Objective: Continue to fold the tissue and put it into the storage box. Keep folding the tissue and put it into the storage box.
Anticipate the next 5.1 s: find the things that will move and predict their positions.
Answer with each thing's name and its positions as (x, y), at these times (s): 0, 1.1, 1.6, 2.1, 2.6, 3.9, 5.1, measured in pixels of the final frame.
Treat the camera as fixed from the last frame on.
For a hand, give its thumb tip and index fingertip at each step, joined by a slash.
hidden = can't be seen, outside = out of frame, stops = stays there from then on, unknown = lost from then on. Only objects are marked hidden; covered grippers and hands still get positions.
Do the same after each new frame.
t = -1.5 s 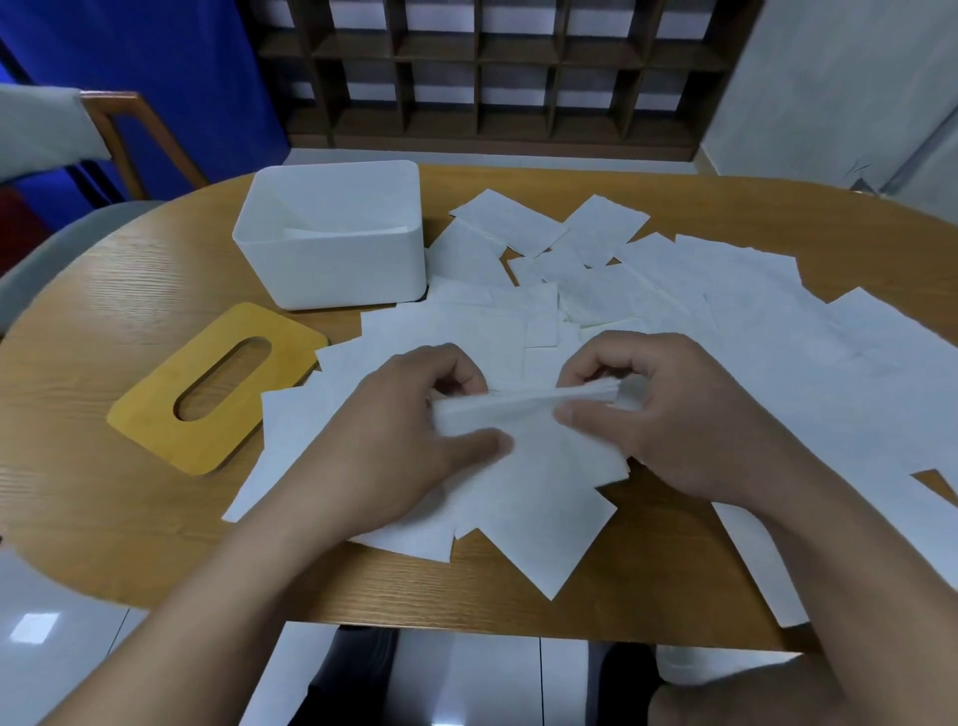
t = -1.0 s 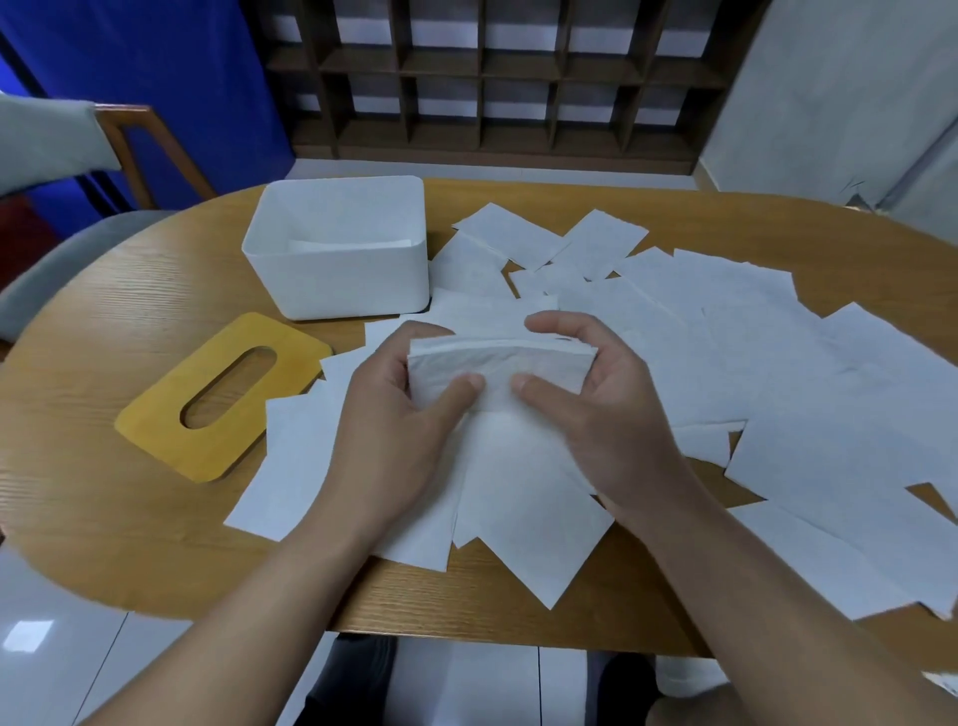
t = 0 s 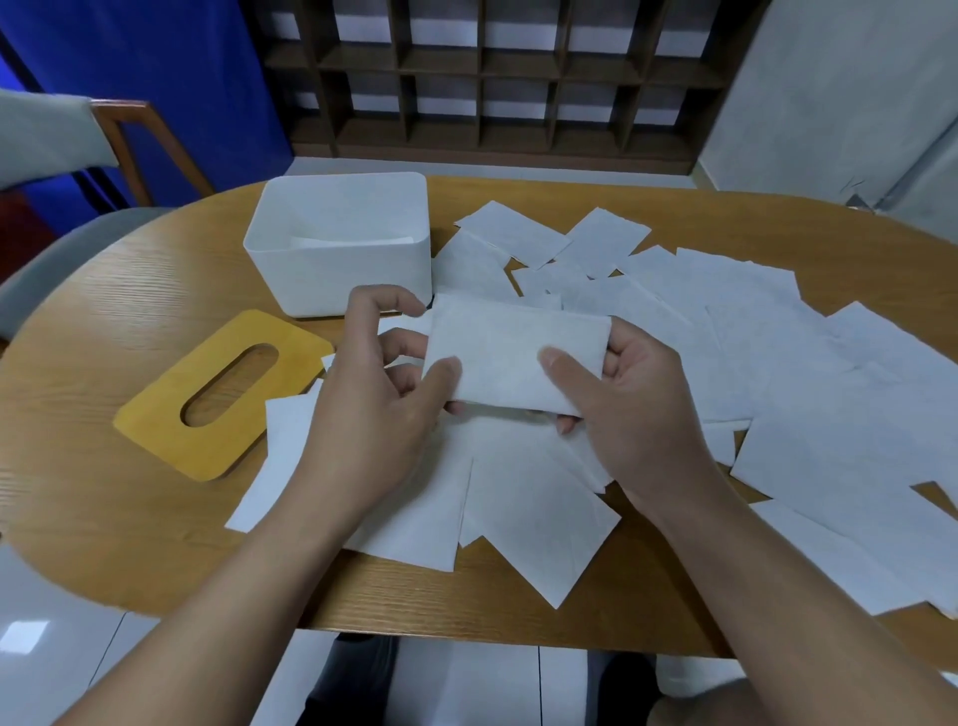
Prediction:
folded white tissue stack: (516, 356) (336, 183) (341, 218) (346, 239) stops
folded white tissue stack: (416, 509) (416, 509) (416, 509) (416, 509) (416, 509) (508, 445) (506, 454)
white tissue: hidden hidden hidden hidden hidden (506, 368) (487, 343)
left hand: (447, 359)/(419, 317) (285, 227)/(267, 178) (327, 236)/(299, 224) (310, 234)/(303, 237) (392, 298)/(399, 283) (468, 384)/(478, 374) (438, 327)/(449, 312)
right hand: (554, 349)/(556, 332) (414, 195)/(406, 180) (374, 208)/(392, 232) (398, 209)/(401, 229) (430, 285)/(429, 276) (553, 401)/(549, 400) (529, 365)/(546, 314)

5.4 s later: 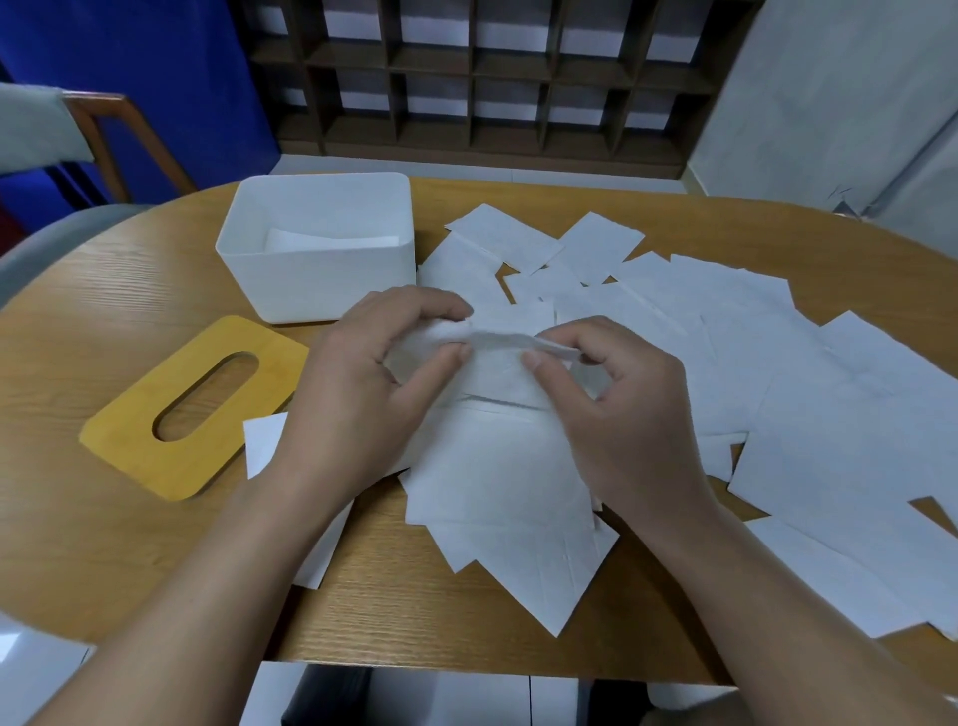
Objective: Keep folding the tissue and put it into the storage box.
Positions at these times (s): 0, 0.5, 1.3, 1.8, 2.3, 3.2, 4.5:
folded white tissue stack: (501, 472) (501, 472) (501, 472) (501, 472) (499, 482) (499, 460) (509, 375)
white tissue: (494, 367) (488, 386) hidden hidden hidden hidden hidden
white tissue: hidden hidden (498, 352) (513, 367) (497, 460) hidden hidden
left hand: (454, 346)/(459, 315) (415, 349)/(433, 325) (443, 316)/(451, 310) (443, 333)/(451, 323) (473, 450)/(459, 394) (480, 441)/(482, 403) (467, 357)/(415, 262)
right hand: (544, 354)/(538, 357) (555, 374)/(537, 377) (511, 391)/(543, 308) (592, 344)/(585, 331) (536, 440)/(546, 409) (528, 451)/(531, 422) (560, 366)/(561, 358)

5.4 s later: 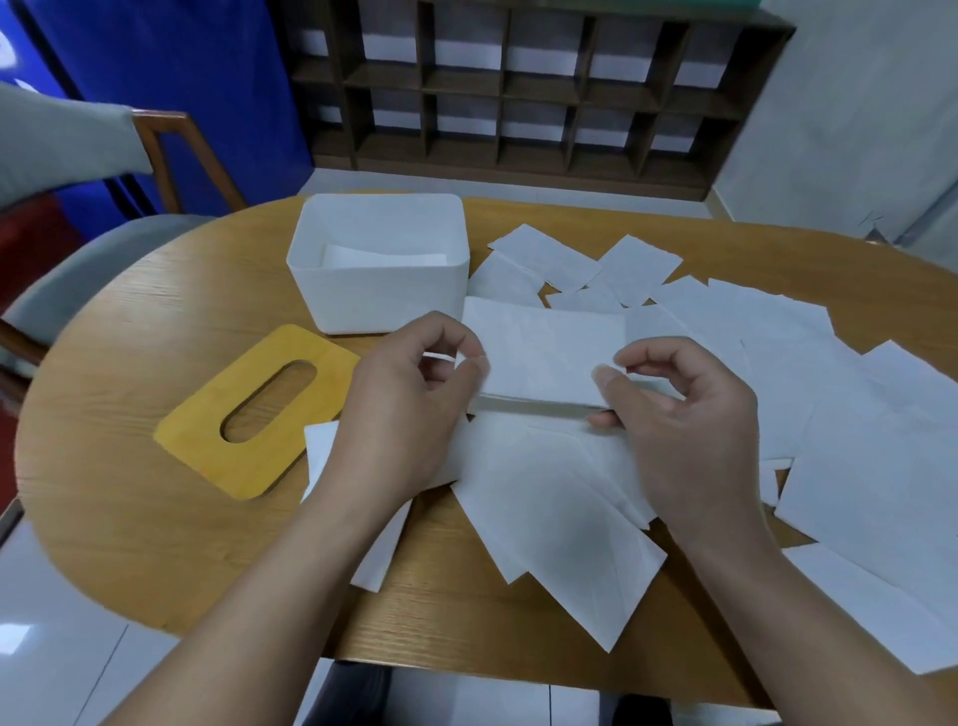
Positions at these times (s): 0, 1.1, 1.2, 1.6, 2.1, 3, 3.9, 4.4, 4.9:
folded white tissue stack: (542, 353) (391, 255) (388, 256) (358, 255) (353, 264) (366, 272) (397, 257) stops
white tissue: (442, 457) (442, 457) (442, 457) (442, 457) (442, 457) (442, 457) (442, 457) (431, 446) (478, 433)
left hand: (479, 362)/(479, 367) (346, 238)/(340, 235) (321, 237)/(327, 233) (310, 250)/(317, 233) (297, 246)/(326, 275) (309, 249)/(336, 266) (445, 427)/(453, 401) (443, 434)/(416, 383) (475, 439)/(467, 417)
right hand: (611, 371)/(621, 366) (426, 225)/(441, 249) (438, 226)/(441, 249) (351, 239)/(333, 246) (348, 262)/(326, 283) (360, 269)/(358, 269) (494, 458)/(500, 423) (495, 468)/(494, 442) (507, 422)/(506, 387)

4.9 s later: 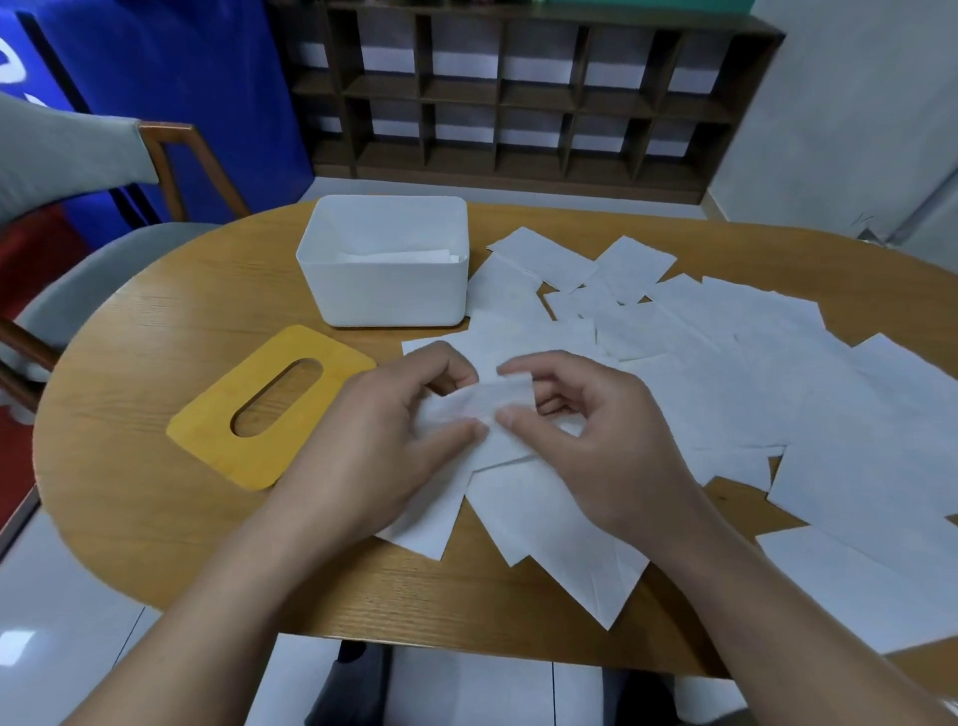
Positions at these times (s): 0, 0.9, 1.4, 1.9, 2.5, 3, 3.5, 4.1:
white tissue: (479, 422) (550, 422) hidden hidden hidden hidden hidden hidden
folded white tissue stack: (428, 512) (407, 411) (537, 482) (570, 412) (540, 423) (540, 423) (540, 423) hidden
white tissue: (449, 347) (449, 347) (449, 347) (449, 347) (469, 360) (488, 367) (493, 358) (595, 433)
left hand: (476, 427)/(469, 405) (398, 345)/(409, 352) (552, 448)/(545, 372) (522, 384)/(509, 345) (438, 357)/(429, 340) (457, 358)/(451, 357) (459, 374)/(446, 378) (562, 428)/(557, 394)
right hand: (507, 410)/(506, 376) (598, 418)/(615, 360) (574, 389)/(574, 373) (632, 400)/(632, 366) (590, 418)/(591, 400) (569, 433)/(564, 418) (570, 434)/(565, 418) (616, 371)/(617, 347)

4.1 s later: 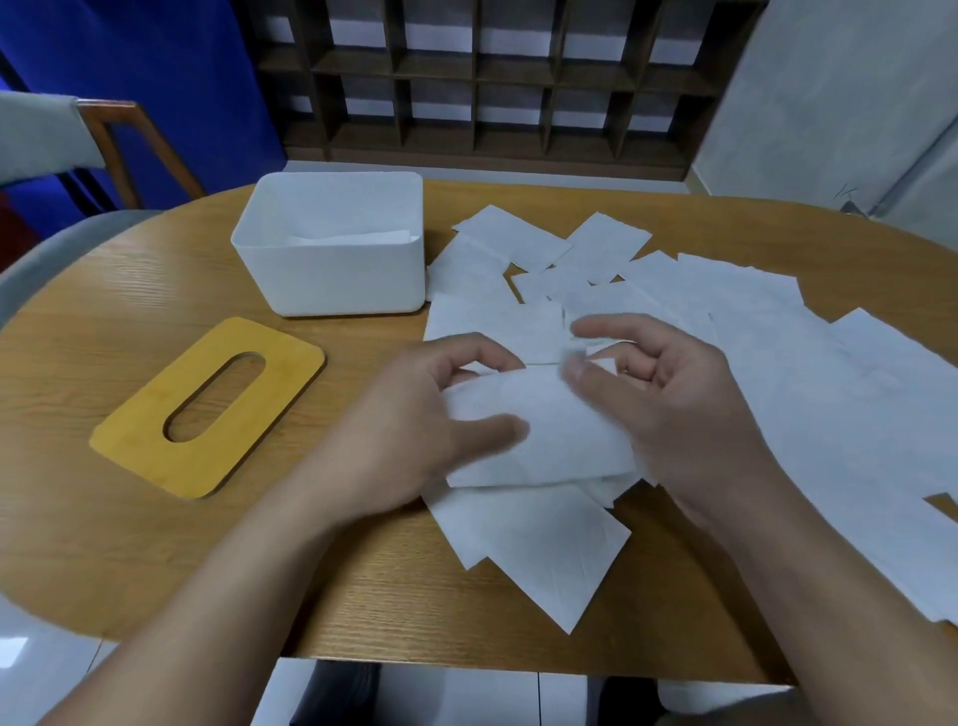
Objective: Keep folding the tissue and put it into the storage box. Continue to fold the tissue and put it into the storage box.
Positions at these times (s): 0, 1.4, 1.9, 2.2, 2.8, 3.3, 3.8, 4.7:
folded white tissue stack: hidden (526, 397) (517, 374) (514, 374) (518, 358) (431, 234) (316, 210) (329, 255)
left hand: (519, 420)/(514, 384) (503, 387)/(483, 329) (480, 387)/(466, 341) (472, 381)/(459, 343) (466, 361)/(456, 352) (362, 263)/(374, 236) (310, 238)/(282, 215) (305, 259)/(291, 251)
right hand: (574, 357)/(578, 331) (549, 401)/(560, 396) (546, 389)/(566, 328) (555, 387)/(563, 357) (582, 360)/(619, 338) (508, 244)/(514, 225) (368, 202)/(372, 205) (342, 254)/(311, 256)

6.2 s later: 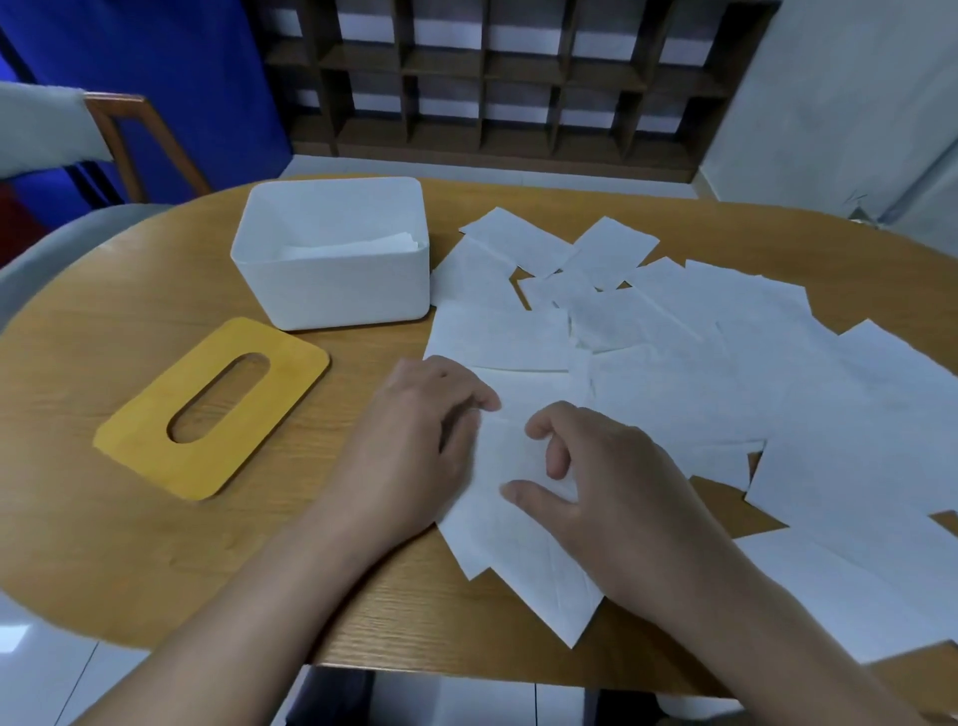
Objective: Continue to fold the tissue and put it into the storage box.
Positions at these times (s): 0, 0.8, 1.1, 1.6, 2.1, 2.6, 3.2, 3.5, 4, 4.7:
white tissue: (546, 561) (522, 436) (508, 516) (505, 527) (522, 512) (522, 512) (522, 512) (522, 512) hidden hidden
white tissue: (501, 337) (501, 337) (501, 337) (501, 337) (501, 337) (510, 347) (495, 361) (523, 414) (529, 508) (529, 510)
white tissue: hidden hidden (512, 408) (512, 408) (512, 408) (512, 408) (512, 408) (512, 408) (512, 408) (535, 389)
left hand: (466, 413)/(492, 407) (468, 394)/(479, 351) (470, 458)/(472, 439) (486, 455)/(454, 449) (459, 382)/(461, 375) (474, 391)/(466, 371) (479, 368)/(448, 281) (496, 385)/(489, 393) (497, 443)/(470, 462) (503, 415)/(496, 401)
right hand: (497, 476)/(521, 424) (559, 417)/(566, 388) (534, 469)/(533, 455) (521, 483)/(559, 476) (567, 378)/(582, 376) (545, 333)/(565, 300) (578, 349)/(564, 335) (594, 375)/(594, 348) (567, 468)/(579, 451) (571, 360)/(592, 333)

